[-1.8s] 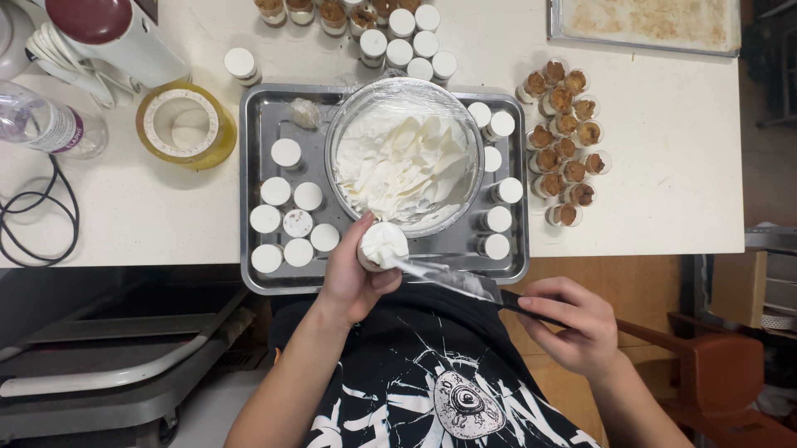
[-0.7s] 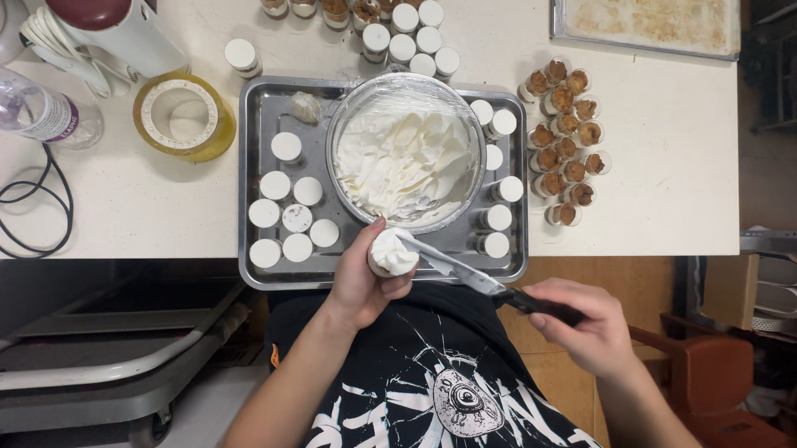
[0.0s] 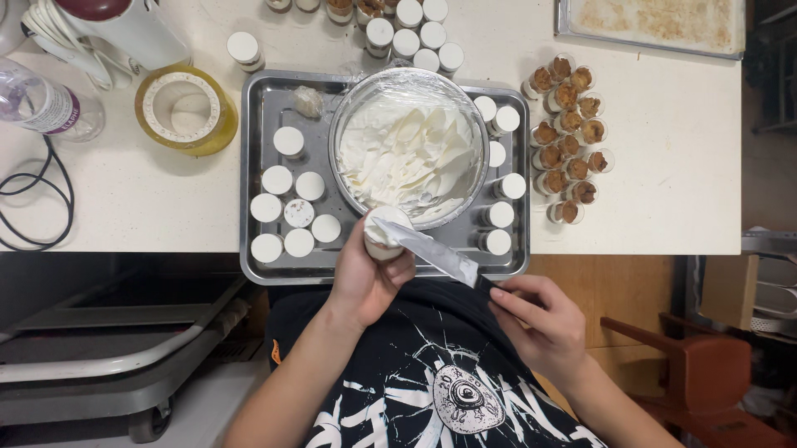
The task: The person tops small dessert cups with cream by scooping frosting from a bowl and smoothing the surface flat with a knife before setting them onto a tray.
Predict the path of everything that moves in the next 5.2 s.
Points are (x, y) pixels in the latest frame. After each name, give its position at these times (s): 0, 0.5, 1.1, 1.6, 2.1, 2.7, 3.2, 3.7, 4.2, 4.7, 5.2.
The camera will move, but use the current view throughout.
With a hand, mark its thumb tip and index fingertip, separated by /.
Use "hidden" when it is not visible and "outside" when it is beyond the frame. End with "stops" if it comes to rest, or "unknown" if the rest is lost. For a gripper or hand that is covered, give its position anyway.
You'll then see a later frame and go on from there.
black-handled knife: (463, 273) (472, 272) (480, 267) (450, 291) (441, 264) (449, 258) (416, 300) (476, 236) (496, 282) (517, 216) (467, 219)
small dessert cup with cream top: (385, 234) (377, 234) (376, 230) (386, 231) (382, 235) (375, 233) (372, 230) (373, 227) (374, 227) (363, 249) (355, 247)
left hand: (371, 213)/(396, 225) (351, 209)/(387, 226) (342, 201)/(377, 210) (352, 199)/(386, 212) (368, 212)/(390, 220) (336, 205)/(373, 214) (331, 209)/(366, 212) (344, 239)/(379, 213) (374, 249)/(369, 218) (325, 226)/(365, 228) (316, 226)/(357, 229)
right hand: (496, 308)/(498, 292) (512, 314)/(506, 286) (515, 313)/(512, 282) (489, 325)/(485, 298) (476, 303)/(477, 284) (478, 302)/(480, 274) (467, 337)/(462, 308) (496, 271)/(494, 250) (518, 319)/(516, 298) (549, 244)/(542, 223) (510, 215)/(498, 217)

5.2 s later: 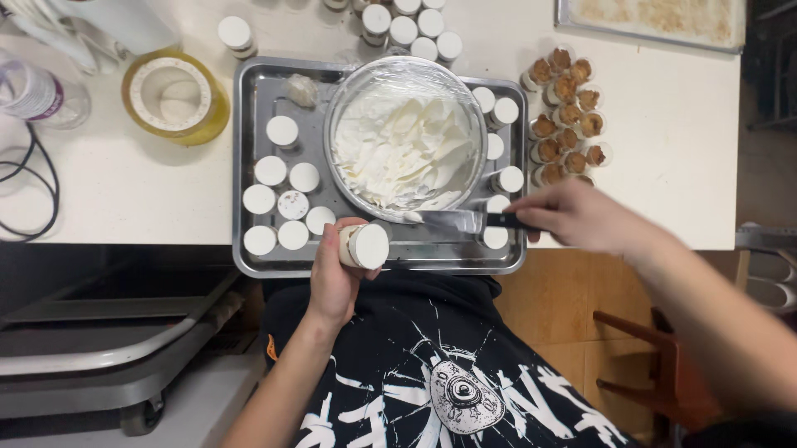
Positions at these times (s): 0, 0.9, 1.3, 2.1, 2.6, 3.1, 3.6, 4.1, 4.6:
black-handled knife: (476, 220) (490, 289) (466, 274) (482, 226) (545, 290) (524, 274) (528, 265) (489, 227) (508, 239)
small dessert cup with cream top: (364, 246) (372, 236) (390, 251) (391, 235) (451, 260) (452, 248) (463, 231) stops
small dessert cup with brown layer: (354, 0) (354, 0) (354, 0) (354, 0) (354, 0) (354, 0) (354, 0) (354, 0) (341, 10)
left hand: (325, 224)/(366, 228) (357, 211)/(397, 240) (367, 214)/(403, 250) (360, 214)/(395, 228) (449, 290)/(448, 244) (452, 267)/(447, 236) (444, 279)/(424, 234) (350, 60)/(337, 41) (358, 32)/(328, 4)
right hand: (520, 218)/(507, 219) (525, 316)/(522, 301) (501, 311)/(499, 283) (506, 266)/(505, 243) (557, 334)/(564, 312) (533, 312)/(539, 289) (532, 305)/(539, 282) (504, 280)/(506, 254) (524, 286)/(524, 261)

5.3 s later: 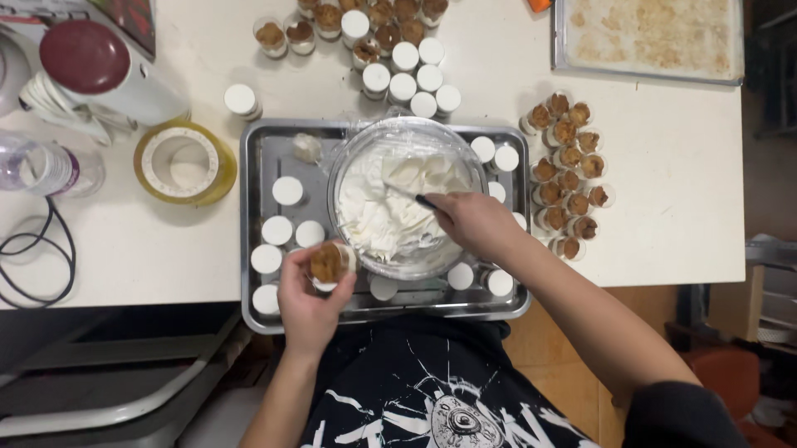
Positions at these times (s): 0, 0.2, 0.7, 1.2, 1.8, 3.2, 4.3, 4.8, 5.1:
black-handled knife: (421, 199) (422, 230) (471, 272) (481, 307) (505, 322) (463, 242) (444, 280) (471, 317) (478, 321)
small dessert cup with brown layer: (329, 264) (328, 281) (409, 253) (402, 257) (401, 270) (349, 245) (393, 254) (378, 246) (385, 270)
left hand: (354, 272)/(326, 246) (351, 290)/(324, 262) (424, 272)/(406, 234) (422, 274)/(398, 234) (414, 291)/(397, 244) (316, 239)/(354, 232) (358, 229)/(410, 229) (342, 228)/(393, 235) (352, 236)/(396, 245)
right hand: (442, 210)/(435, 196) (453, 242)/(440, 231) (492, 317)/(496, 292) (514, 357)/(513, 337) (551, 374)/(541, 350) (506, 282)/(493, 260) (465, 324)/(471, 307) (500, 366)/(502, 344) (516, 366)/(516, 345)

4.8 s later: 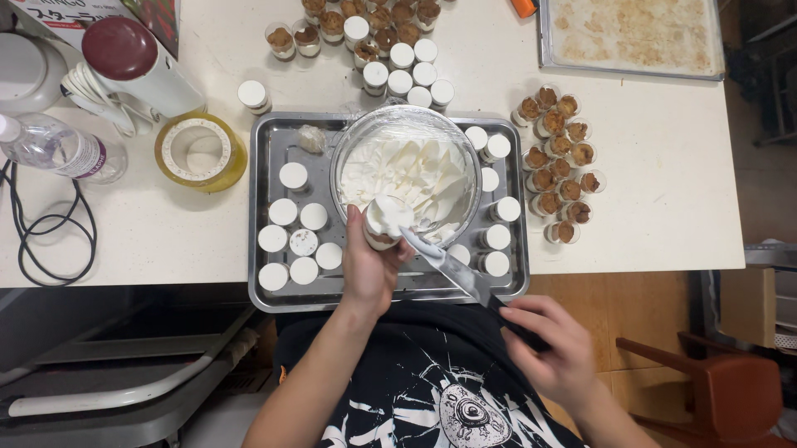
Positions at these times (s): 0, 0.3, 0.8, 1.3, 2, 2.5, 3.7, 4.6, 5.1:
black-handled knife: (477, 289) (484, 291) (494, 296) (489, 286) (503, 302) (510, 303) (480, 277) (469, 273) (491, 299)
small dessert cup with brown layer: (385, 223) (393, 244) (393, 250) (395, 249) (403, 260) (409, 269) (386, 247) (367, 245) (394, 261)
left hand: (350, 209)/(398, 213) (360, 214)/(402, 222) (363, 218)/(404, 229) (357, 230)/(395, 225) (371, 229)/(410, 240) (387, 230)/(419, 252) (348, 226)/(392, 234) (329, 232)/(368, 228) (358, 234)/(394, 237)
right hand: (508, 334)/(508, 311) (523, 332)/(521, 309) (536, 333)/(531, 312) (531, 328)/(526, 305) (550, 339)/(543, 319) (573, 337)/(552, 314) (526, 328)/(517, 300) (503, 304)/(490, 291) (538, 348)/(528, 327)

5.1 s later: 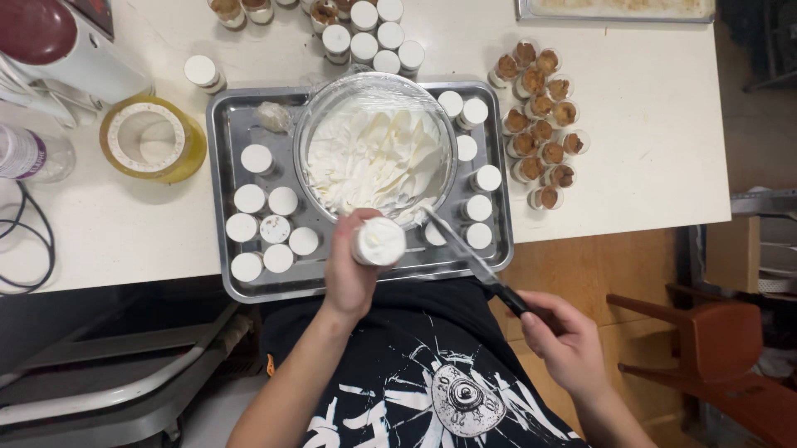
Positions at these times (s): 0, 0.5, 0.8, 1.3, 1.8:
black-handled knife: (482, 273) (451, 258) (447, 259) (464, 268) (465, 240)
small dessert cup with brown layer: (377, 243) (382, 233) (384, 229) (369, 225) (362, 239)
left hand: (336, 217)/(376, 218) (339, 214)/(380, 212) (342, 217)/(376, 211) (330, 210)/(367, 208) (333, 220)/(371, 239)
right hand: (531, 320)/(521, 299) (497, 313)/(489, 290) (494, 313)/(484, 289) (510, 307)/(492, 288) (486, 270)/(485, 252)

